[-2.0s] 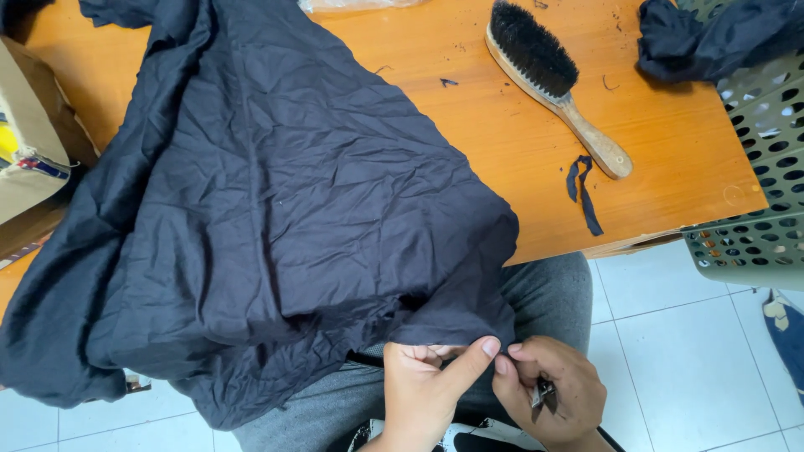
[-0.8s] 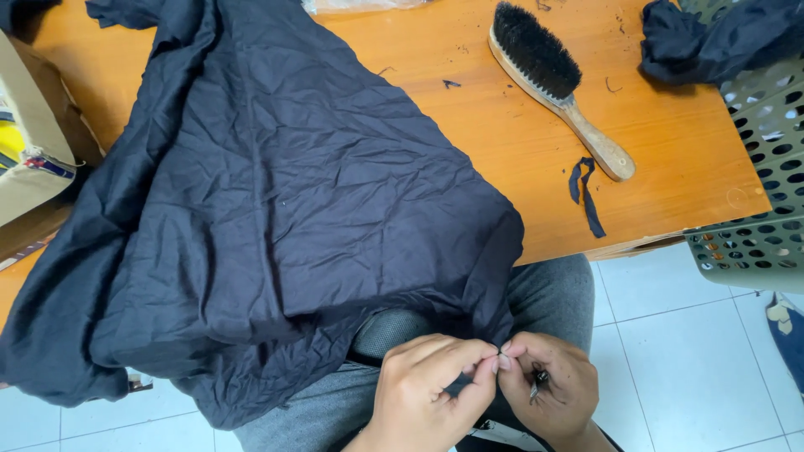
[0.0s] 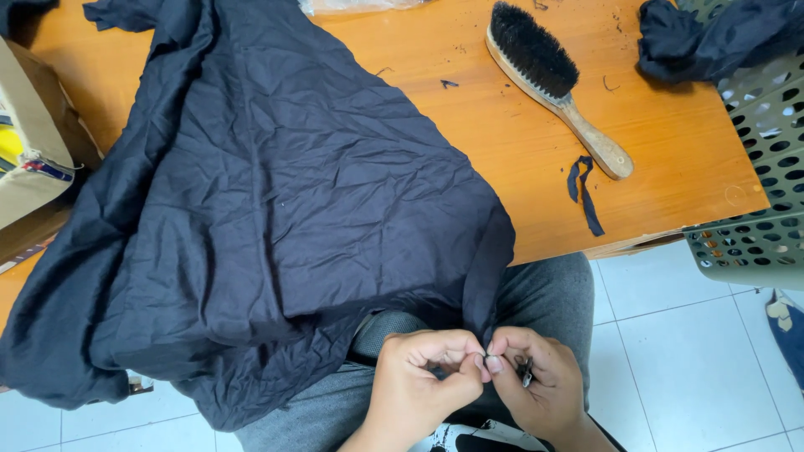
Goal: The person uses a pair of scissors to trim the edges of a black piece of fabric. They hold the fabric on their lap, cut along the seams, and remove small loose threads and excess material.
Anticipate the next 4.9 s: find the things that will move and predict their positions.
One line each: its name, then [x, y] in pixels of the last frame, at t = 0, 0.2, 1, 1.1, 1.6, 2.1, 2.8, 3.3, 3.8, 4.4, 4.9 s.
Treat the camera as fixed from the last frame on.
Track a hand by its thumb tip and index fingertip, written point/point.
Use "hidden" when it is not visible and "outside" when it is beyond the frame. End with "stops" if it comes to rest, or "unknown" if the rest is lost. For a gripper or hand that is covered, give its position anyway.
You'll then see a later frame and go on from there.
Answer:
black metal scissors: [524, 368] [522, 368] [521, 370] [524, 369] [520, 373] [521, 369] [520, 330] [527, 328] [524, 332] [516, 340] [506, 358]
left hand: [476, 359]/[481, 379] [479, 359]/[484, 378] [477, 357]/[479, 377] [481, 358]/[484, 372] [477, 359]/[474, 377] [473, 358]/[465, 371] [443, 364]/[464, 355] [435, 324]/[442, 346] [454, 338]/[457, 343] [438, 336]/[437, 352] [413, 314]/[414, 329]
right hand: [494, 355]/[491, 355] [494, 355]/[488, 355] [489, 356]/[486, 357] [491, 356]/[487, 356] [486, 356]/[486, 358] [487, 354]/[485, 347] [490, 319]/[484, 315] [497, 315]/[491, 314] [492, 321]/[485, 318] [485, 326]/[477, 324] [488, 329]/[475, 331]

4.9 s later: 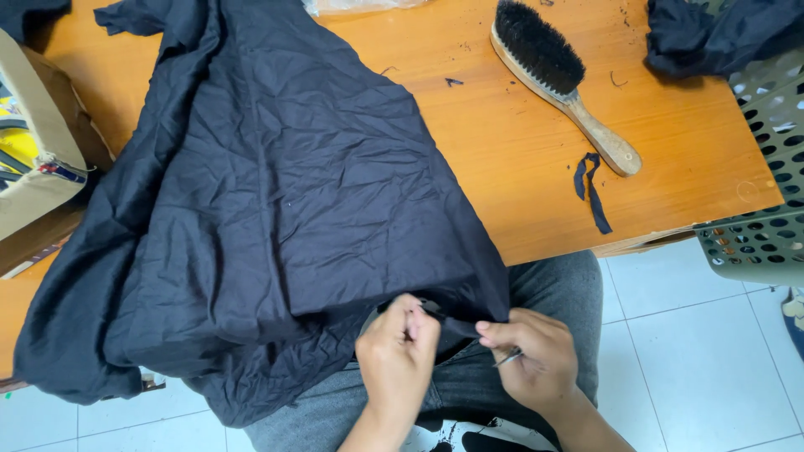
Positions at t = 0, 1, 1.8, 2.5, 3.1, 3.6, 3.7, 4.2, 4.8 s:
black metal scissors: [510, 357] [529, 344] [532, 340] [527, 362] [558, 343] [496, 403] [503, 403] [507, 399] [502, 391]
left hand: [417, 313]/[418, 328] [464, 342]/[464, 346] [460, 334]/[466, 326] [466, 345]/[479, 347] [475, 348]/[473, 349] [475, 352]/[467, 356] [479, 356]/[466, 362] [488, 363]/[470, 367] [479, 356]/[466, 359]
right hand: [492, 327]/[479, 330] [500, 324]/[494, 325] [502, 324]/[495, 326] [463, 362]/[520, 363] [521, 352]/[545, 351] [505, 406]/[485, 428] [509, 403]/[488, 429] [502, 395]/[500, 426] [515, 394]/[504, 427]

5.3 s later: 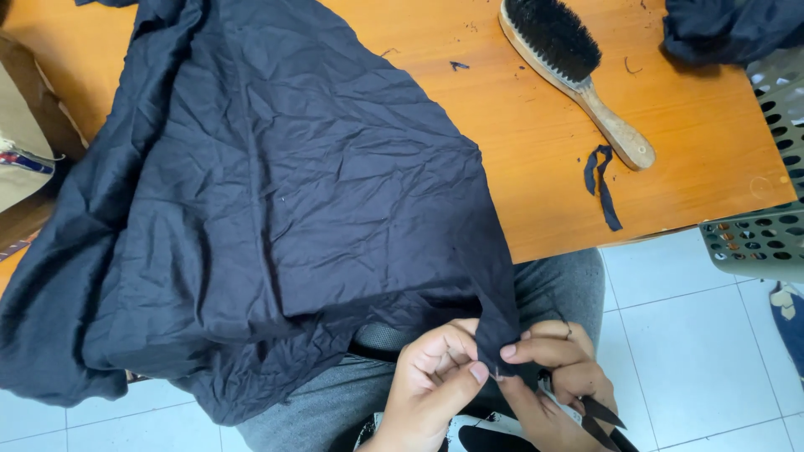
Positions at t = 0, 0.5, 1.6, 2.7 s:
black metal scissors: [595, 422] [592, 419] [593, 407] [595, 394]
left hand: [486, 361]/[484, 367] [480, 357]/[481, 361] [491, 368]/[505, 357] [489, 362]/[490, 363]

